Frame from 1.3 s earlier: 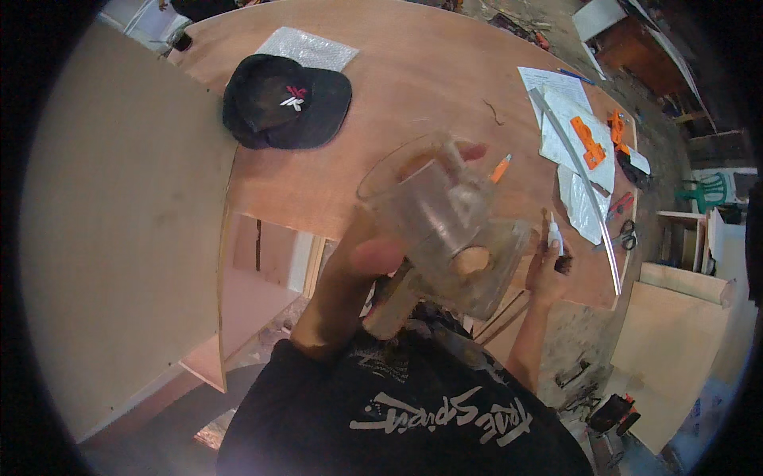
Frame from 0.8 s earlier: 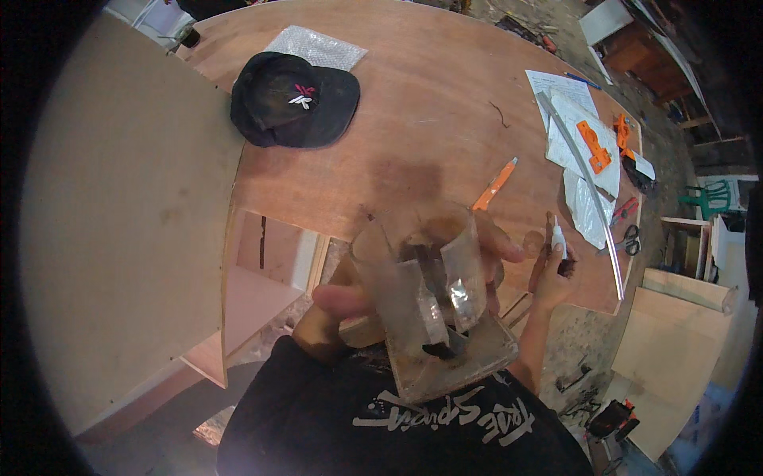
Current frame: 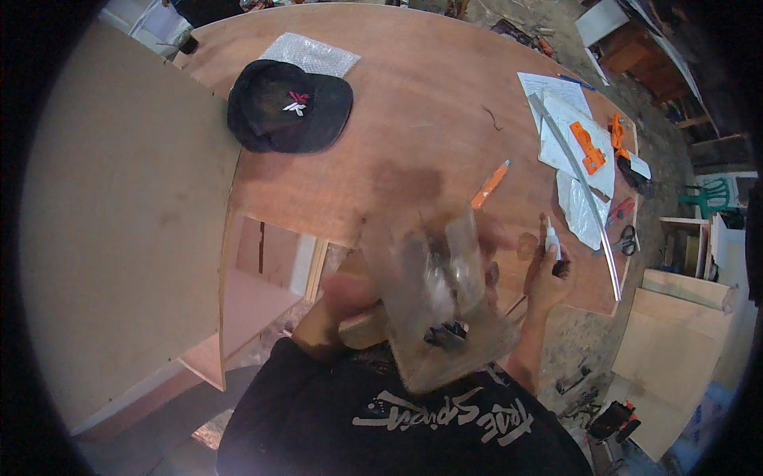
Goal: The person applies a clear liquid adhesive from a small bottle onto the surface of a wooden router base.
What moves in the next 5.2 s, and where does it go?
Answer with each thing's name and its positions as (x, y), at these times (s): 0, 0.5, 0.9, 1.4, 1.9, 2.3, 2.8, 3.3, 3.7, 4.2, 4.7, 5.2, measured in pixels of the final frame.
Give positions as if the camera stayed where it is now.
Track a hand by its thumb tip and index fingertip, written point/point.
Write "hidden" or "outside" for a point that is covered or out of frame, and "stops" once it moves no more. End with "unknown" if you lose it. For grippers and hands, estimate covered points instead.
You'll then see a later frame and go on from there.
clear plastic router base with wooden guide: (432, 295) (454, 230) (467, 260) (477, 264) (468, 254) (460, 247) (459, 260) (450, 276) (433, 254) (421, 222) (410, 175) (446, 191)
small white glue bottle: (552, 243) (586, 247) (549, 266) (535, 255) (529, 256) (531, 259) (546, 292) (526, 320) (523, 293) (532, 221) stops
left hand: (322, 261)/(481, 210) (387, 190)/(456, 184) (432, 231)/(469, 219) (450, 247)/(477, 230) (439, 232)/(472, 220) (427, 213)/(467, 206) (402, 245)/(466, 205) (346, 266)/(481, 216) (336, 246)/(456, 202) (360, 210)/(424, 180) (379, 175)/(399, 129) (453, 235)/(435, 155)
right hand: (553, 246)/(557, 244) (588, 253)/(592, 242) (545, 270)/(569, 254) (535, 260)/(555, 242) (527, 259)/(551, 242) (527, 262)/(551, 245) (538, 312)/(566, 286) (517, 346)/(550, 324) (511, 306)/(543, 287) (527, 229)/(535, 226) (530, 217)/(552, 201) (528, 218)/(556, 204)

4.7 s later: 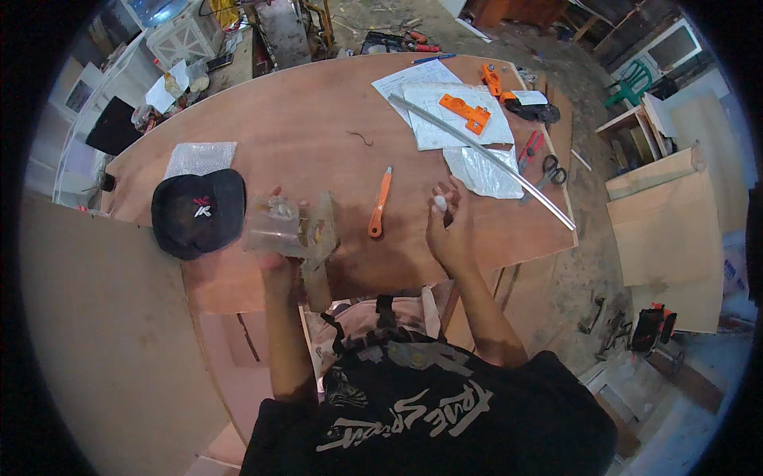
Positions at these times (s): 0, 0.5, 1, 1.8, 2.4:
clear plastic router base with wooden guide: (294, 230) (336, 226) (339, 226) (359, 217) (366, 219)
left hand: (267, 243)/(280, 193) (361, 259)/(318, 199) (363, 254)/(317, 198) (373, 240)/(344, 196) (301, 254)/(244, 236)
right hand: (438, 205)/(451, 180) (438, 207)/(458, 180) (437, 208)/(453, 182) (434, 208)/(451, 185) (440, 232)/(473, 205)

